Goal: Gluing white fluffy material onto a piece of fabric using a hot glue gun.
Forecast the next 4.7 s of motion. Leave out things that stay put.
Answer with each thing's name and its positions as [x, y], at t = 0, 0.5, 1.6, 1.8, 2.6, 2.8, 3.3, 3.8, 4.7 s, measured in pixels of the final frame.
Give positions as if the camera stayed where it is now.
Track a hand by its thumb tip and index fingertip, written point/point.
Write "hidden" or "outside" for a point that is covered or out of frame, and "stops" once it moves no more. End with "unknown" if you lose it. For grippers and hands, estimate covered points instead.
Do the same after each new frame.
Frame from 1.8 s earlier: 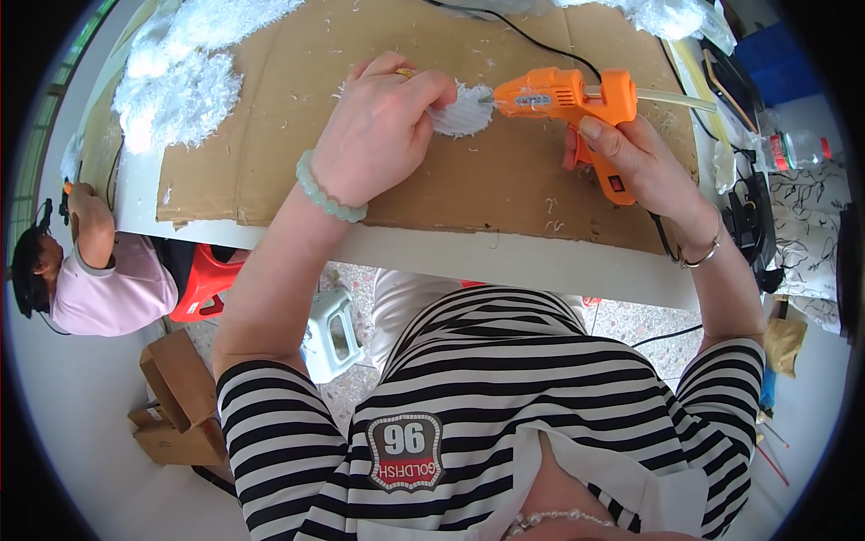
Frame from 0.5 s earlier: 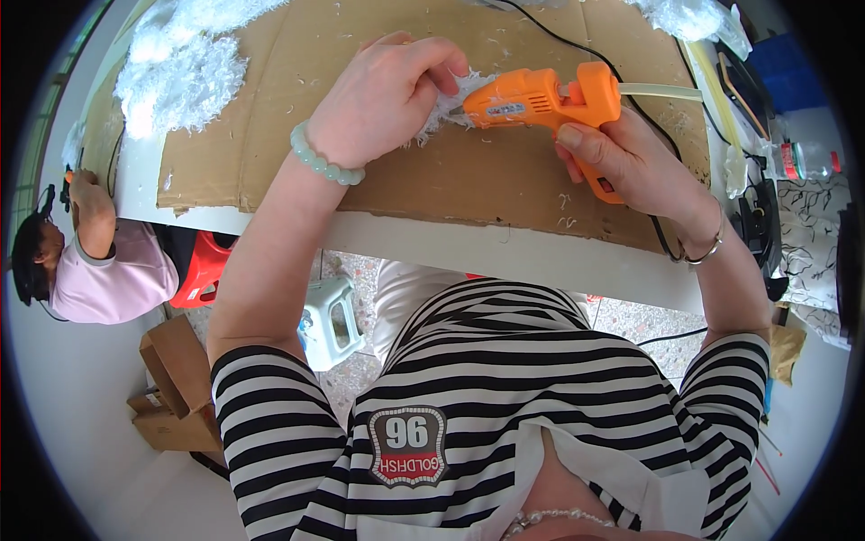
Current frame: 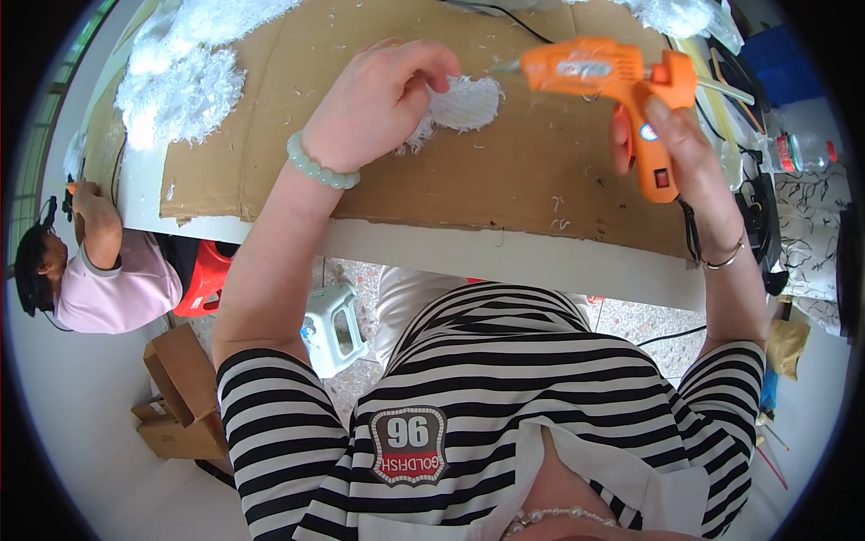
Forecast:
orange hot glue gun: [622, 76] [610, 32] [534, 12] [537, 12] [546, 8] [558, 10] [554, 10] stops
white fluffy fabric piece: [453, 107] [456, 99] [427, 92] [424, 92] [431, 87] [426, 86] [427, 82] [407, 81] [406, 92]
left hand: [408, 83]/[448, 72] [451, 122]/[456, 106] [405, 106]/[405, 97] [399, 99]/[405, 77] [432, 97]/[430, 93] [424, 94]/[430, 71] [431, 70]/[431, 62] [415, 83]/[411, 65] [380, 83]/[411, 65]
right hand: [644, 94]/[613, 121] [622, 1]/[562, 18] outside/[512, 19] outside/[518, 19] outside/[522, 14] outside/[531, 4] outside/[528, 7] stops

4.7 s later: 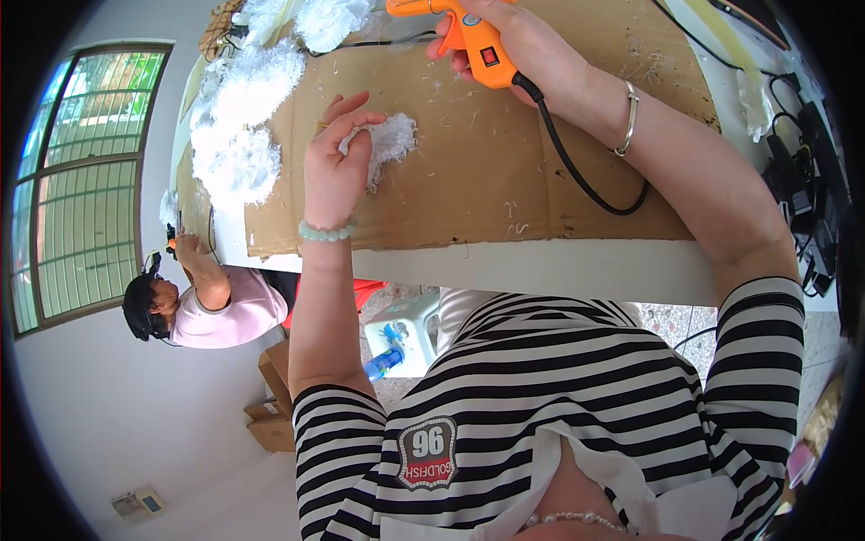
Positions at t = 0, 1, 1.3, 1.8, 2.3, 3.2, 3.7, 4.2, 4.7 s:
orange hot glue gun: [459, 12] [471, 27] [469, 27] [461, 20] [465, 2] hidden hidden [787, 180] [772, 178]
left hand: [363, 138]/[380, 115] [353, 169]/[377, 135] [361, 181]/[390, 150] [348, 187]/[379, 152] [343, 155]/[373, 130] [334, 142]/[351, 109] [319, 116]/[324, 100] [365, 144]/[362, 117] [331, 130]/[343, 120]

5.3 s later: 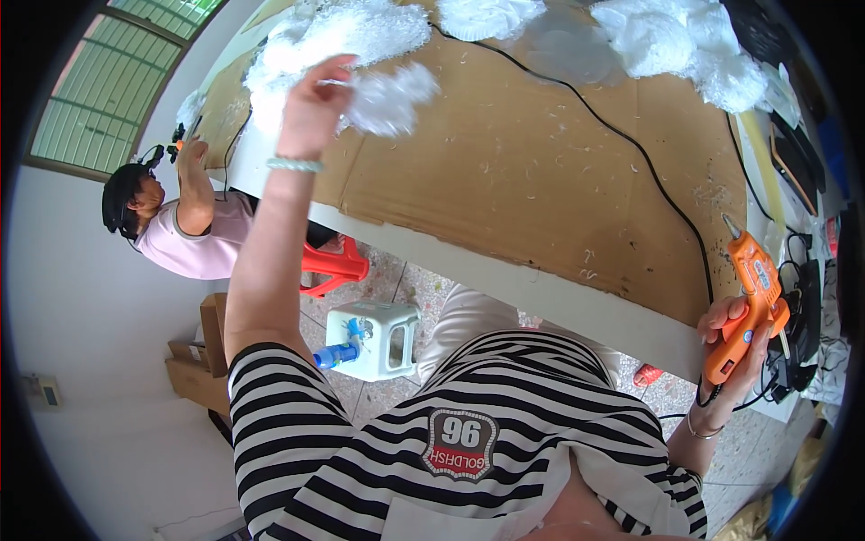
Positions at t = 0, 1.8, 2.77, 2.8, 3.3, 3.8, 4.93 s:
orange hot glue gun: [761, 292] [464, 148] [402, 168] [405, 168] [418, 178] [427, 162] [419, 170]
crumpled white tissue: [774, 247] [774, 247] [725, 201] [705, 205] hidden hidden hidden
left hand: [348, 93]/[354, 61] [487, 216]/[490, 172] [423, 190]/[424, 157] [426, 191]/[425, 158] [439, 199]/[435, 173] [446, 191]/[443, 160] [441, 199]/[438, 166]
right hand: [770, 320]/[738, 312] [487, 190]/[500, 164] [746, 201]/[752, 192] [729, 201]/[738, 189] [395, 306]/[387, 281] [465, 313]/[474, 274] [462, 375]/[473, 335]

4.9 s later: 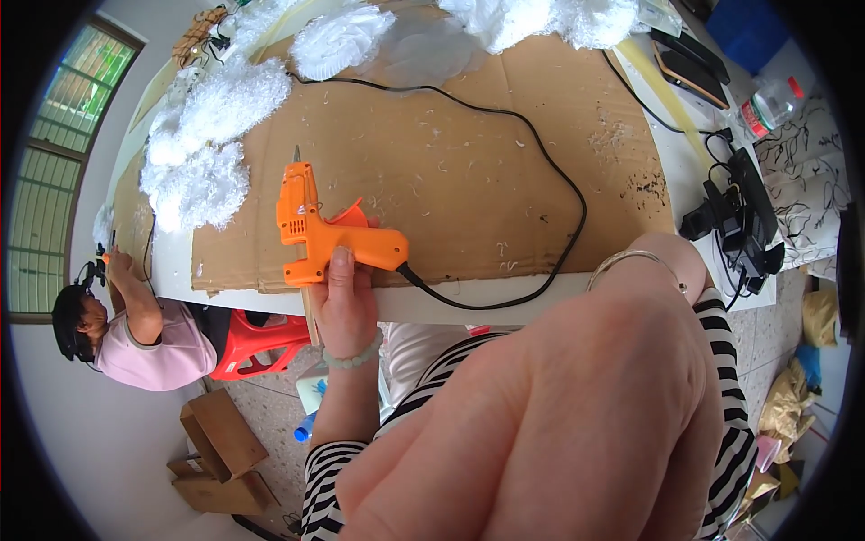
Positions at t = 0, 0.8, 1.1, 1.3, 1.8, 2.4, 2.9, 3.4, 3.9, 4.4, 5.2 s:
orange hot glue gun: [311, 230] [309, 232] [318, 214] [312, 226] [319, 230] [316, 227] [318, 231] [319, 226] [318, 233] [294, 179] [302, 222]
crumpled white tissue: hidden hidden hidden hidden hidden hidden hidden [605, 481] [460, 379] [314, 248] [682, 100]
left hand: [339, 251]/[328, 218] [341, 250]/[331, 220] [337, 247]/[323, 212] [342, 248]/[329, 213] [353, 250]/[342, 212] [340, 251]/[326, 215] [349, 253]/[339, 213] [352, 246]/[340, 208] [348, 253]/[338, 214] [337, 257]/[309, 222] [327, 243]/[315, 206]
right hand: [383, 440]/[374, 403] [402, 498]/[394, 463] unknown

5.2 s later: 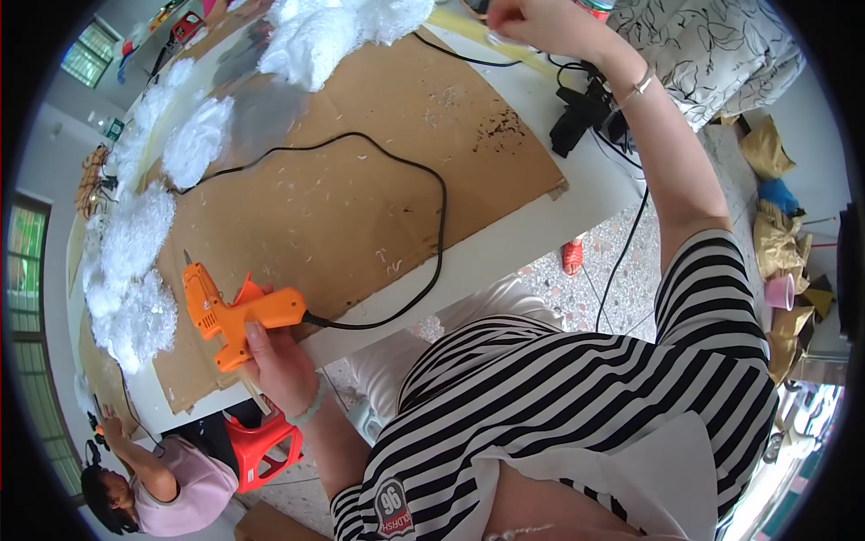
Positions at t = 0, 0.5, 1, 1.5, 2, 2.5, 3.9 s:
orange hot glue gun: [223, 314] [226, 289] [316, 122] [385, 139] [384, 144] [386, 135] [401, 98]
crumpled white tissue: [503, 35] [529, 96] stops
white fluffy fabric piece: hidden hidden hidden [204, 137] [196, 137] [202, 137] [203, 157]
left hand: [248, 323]/[229, 296] [262, 289]/[241, 258] [356, 152]/[344, 137] [178, 153]/[170, 154] [166, 119]/[163, 124] [169, 147]/[168, 142] [187, 145]/[196, 127]
right hand: [512, 31]/[502, 23] [391, 202]/[334, 154] [353, 155]/[330, 104] [419, 153]/[395, 119] [414, 159]/[396, 124] [408, 155]/[398, 120] [407, 131]/[401, 107]

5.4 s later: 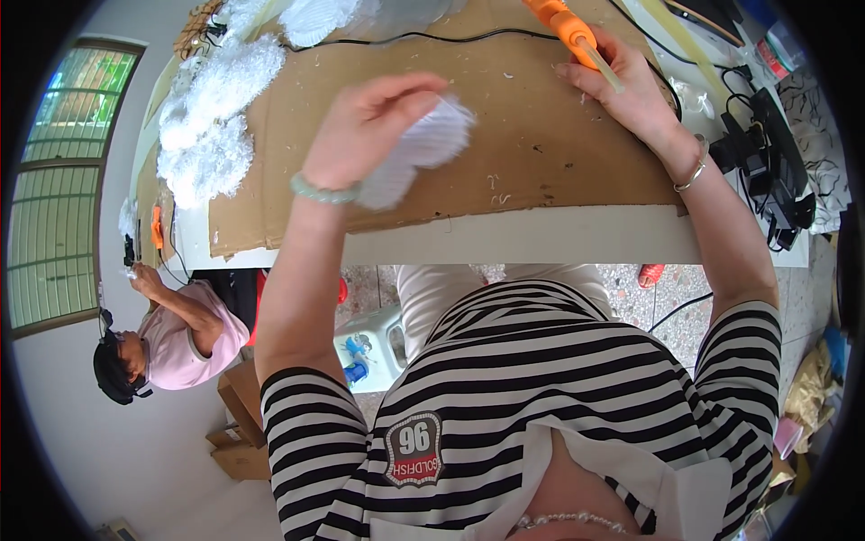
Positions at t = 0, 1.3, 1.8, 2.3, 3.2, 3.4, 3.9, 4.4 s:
orange hot glue gun: [568, 27] [597, 22] [597, 18] [593, 18] [591, 15] [589, 14] [588, 19] [601, 27]
thin translucent sheet: hidden hidden [405, 12] [392, 10] [361, 50] [352, 59] [315, 24] hidden
left hand: [406, 88]/[416, 75] [338, 45]/[343, 56] [388, 50]/[381, 34] [347, 32]/[351, 35] [348, 75]/[347, 83] [346, 76]/[347, 83] [282, 43]/[284, 32] [262, 87]/[280, 76]
right hand: [564, 69]/[565, 44] [592, 71]/[562, 41] [595, 69]/[565, 46] [591, 67]/[562, 48] [588, 66]/[559, 48] [588, 66]/[559, 47] [585, 66]/[559, 50] [591, 61]/[562, 45]

